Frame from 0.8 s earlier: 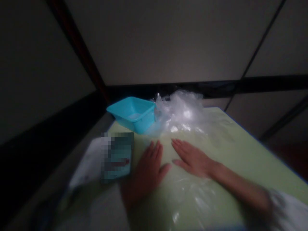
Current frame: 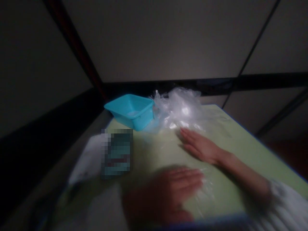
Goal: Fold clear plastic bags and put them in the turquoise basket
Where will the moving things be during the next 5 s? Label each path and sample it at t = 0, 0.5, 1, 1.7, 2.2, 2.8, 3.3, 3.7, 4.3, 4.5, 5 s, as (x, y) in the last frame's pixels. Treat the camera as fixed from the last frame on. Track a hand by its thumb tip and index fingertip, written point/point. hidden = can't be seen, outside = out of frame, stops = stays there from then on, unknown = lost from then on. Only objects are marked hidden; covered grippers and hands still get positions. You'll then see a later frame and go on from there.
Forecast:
left hand: (197, 223)/(204, 187) outside/(214, 215) outside/(215, 219) outside/(213, 209) outside/(216, 221) (189, 197)/(192, 164) (165, 158)/(163, 143) (166, 159)/(163, 143) (166, 160)/(166, 140) (199, 224)/(208, 188) outside/(220, 216)
right hand: (184, 149)/(178, 133) (179, 166)/(171, 146) (184, 156)/(177, 139) (183, 155)/(172, 140) (184, 155)/(176, 139) (189, 152)/(181, 135) (172, 164)/(165, 145) (184, 153)/(178, 136) (192, 146)/(186, 132) (189, 153)/(179, 138) (190, 161)/(181, 142)

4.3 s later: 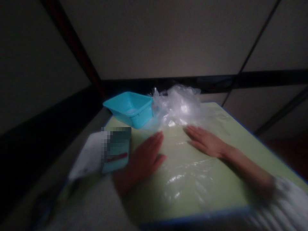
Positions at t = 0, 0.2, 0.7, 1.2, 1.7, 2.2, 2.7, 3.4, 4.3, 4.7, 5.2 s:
left hand: (164, 157)/(165, 138) (195, 218)/(204, 185) outside/(215, 211) outside/(210, 218) (189, 215)/(203, 202) (164, 149)/(165, 138) (165, 151)/(164, 138) (164, 147)/(164, 132) outside/(217, 222) outside/(216, 230) outside/(215, 228)
right hand: (190, 144)/(184, 130) (186, 151)/(177, 136) (188, 158)/(179, 140) (194, 151)/(188, 134) (193, 150)/(189, 135) (171, 162)/(167, 142) (186, 153)/(181, 136) (192, 144)/(188, 127) (188, 170)/(177, 148) (193, 161)/(182, 142) (198, 152)/(189, 135)

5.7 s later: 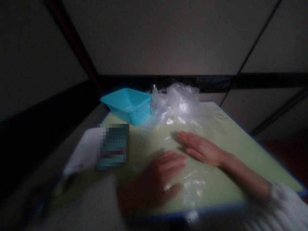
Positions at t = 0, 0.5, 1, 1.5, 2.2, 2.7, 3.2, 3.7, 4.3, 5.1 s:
clear plastic bag: (176, 167) (175, 167) (174, 168) (176, 167) (176, 166) (175, 164) (174, 156) (176, 152) (178, 152) (174, 149)
left hand: (182, 187)/(187, 167) (162, 151)/(160, 137) (162, 149)/(159, 135) (173, 171)/(175, 147) (177, 183)/(184, 162) (184, 203)/(186, 200) (178, 194)/(181, 161) (165, 163)/(170, 146) (171, 169)/(178, 159) (180, 196)/(186, 177)

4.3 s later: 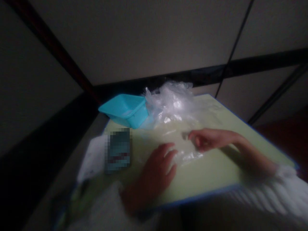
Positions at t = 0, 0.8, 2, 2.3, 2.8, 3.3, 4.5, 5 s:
clear plastic bag: (177, 148) (174, 145) (175, 155) (175, 155) (175, 154) (175, 155) (177, 156) (179, 156)
left hand: (173, 163)/(178, 154) (183, 186)/(188, 169) (156, 141)/(159, 139) (159, 141)/(160, 135) (156, 140)/(160, 137) (164, 155)/(165, 142) (175, 168)/(174, 141) (177, 163)/(175, 144)
right hand: (200, 153)/(190, 142) (200, 149)/(200, 146) (189, 174)/(171, 150) (187, 168)/(172, 151) (185, 155)/(177, 148) (183, 151)/(173, 136) (185, 154)/(174, 135) (181, 159)/(171, 137)

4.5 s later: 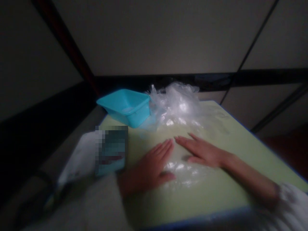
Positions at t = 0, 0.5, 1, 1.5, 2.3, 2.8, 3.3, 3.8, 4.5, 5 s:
clear plastic bag: (178, 164) (180, 165) (179, 163) (181, 163) (180, 161) (178, 166) (183, 167) (185, 169) stops
left hand: (174, 178)/(175, 147) (177, 173)/(177, 150) (177, 176)/(176, 151) (181, 184)/(178, 149) (156, 155)/(163, 139) (161, 157)/(162, 139) (193, 215)/(203, 191) (192, 218)/(198, 187) (194, 218)/(203, 208) (188, 229)/(195, 226)
right hand: (188, 163)/(176, 140) (182, 169)/(173, 142) (191, 165)/(183, 137) (196, 156)/(189, 132) (195, 155)/(186, 154) (196, 171)/(187, 171) (196, 152)/(188, 151) (195, 148)/(185, 144) (183, 151)/(172, 139) (196, 148)/(184, 140)

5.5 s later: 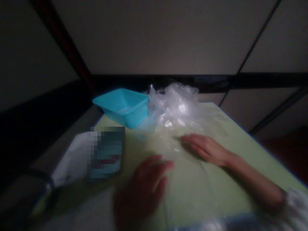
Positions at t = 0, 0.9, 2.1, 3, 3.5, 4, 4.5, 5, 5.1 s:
clear plastic bag: (186, 177) (183, 180) (181, 179) (182, 177) (182, 180) (182, 181) (184, 182) stops
right hand: (192, 147)/(180, 139) (185, 168)/(173, 146) (179, 170)/(165, 153) (183, 163)/(170, 146) (204, 217)/(204, 212) (209, 212)/(211, 214) (219, 224)/(211, 214) (215, 207)/(222, 217) (218, 210)/(224, 219)

